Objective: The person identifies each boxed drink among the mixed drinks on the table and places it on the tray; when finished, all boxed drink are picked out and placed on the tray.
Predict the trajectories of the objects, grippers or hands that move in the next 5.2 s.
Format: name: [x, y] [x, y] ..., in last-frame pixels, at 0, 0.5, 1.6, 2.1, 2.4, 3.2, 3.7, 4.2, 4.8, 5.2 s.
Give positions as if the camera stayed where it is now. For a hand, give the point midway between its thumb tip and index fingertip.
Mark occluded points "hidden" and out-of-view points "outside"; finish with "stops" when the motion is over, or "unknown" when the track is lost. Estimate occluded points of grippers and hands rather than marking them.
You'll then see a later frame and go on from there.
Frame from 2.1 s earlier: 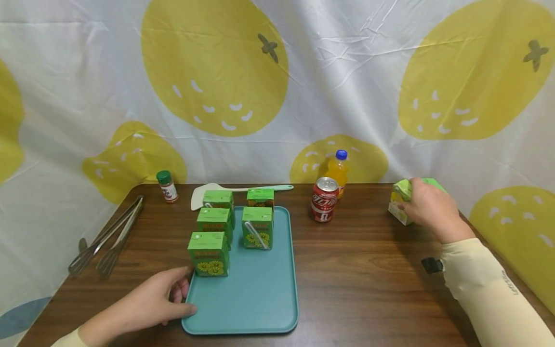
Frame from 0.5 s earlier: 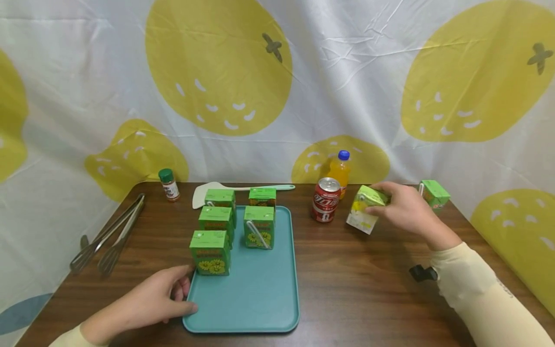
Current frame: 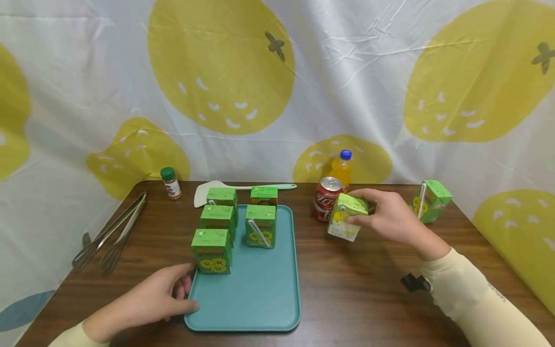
yellow-green and white drink carton: [347, 218] [330, 229] [276, 242] [262, 249] stops
right hand: [346, 206] [329, 216] [275, 230] [263, 236] [262, 238] [263, 237] [264, 236] [278, 234] [310, 222] [332, 210]

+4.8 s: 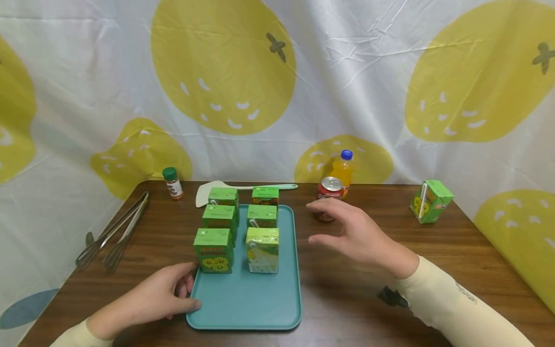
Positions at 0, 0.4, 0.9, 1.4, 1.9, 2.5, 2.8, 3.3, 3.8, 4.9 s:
right hand: [311, 222] [332, 210] [359, 194] [388, 182] [408, 180] [417, 181] [421, 182] [426, 185] stops

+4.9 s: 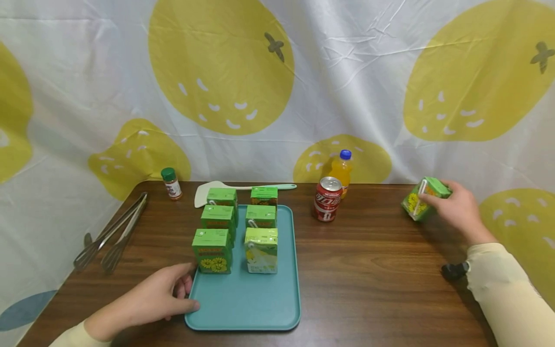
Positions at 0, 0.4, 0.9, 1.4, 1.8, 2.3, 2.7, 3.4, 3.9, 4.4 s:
green drink carton with yellow flowers: [425, 199] [417, 190] [394, 190] [367, 201] [348, 215] [326, 233] [307, 246] [275, 270] [259, 278] [256, 281]
right hand: [424, 186] [417, 179] [393, 178] [366, 189] [347, 202] [324, 222] [305, 237] [273, 259] [257, 267] [255, 270]

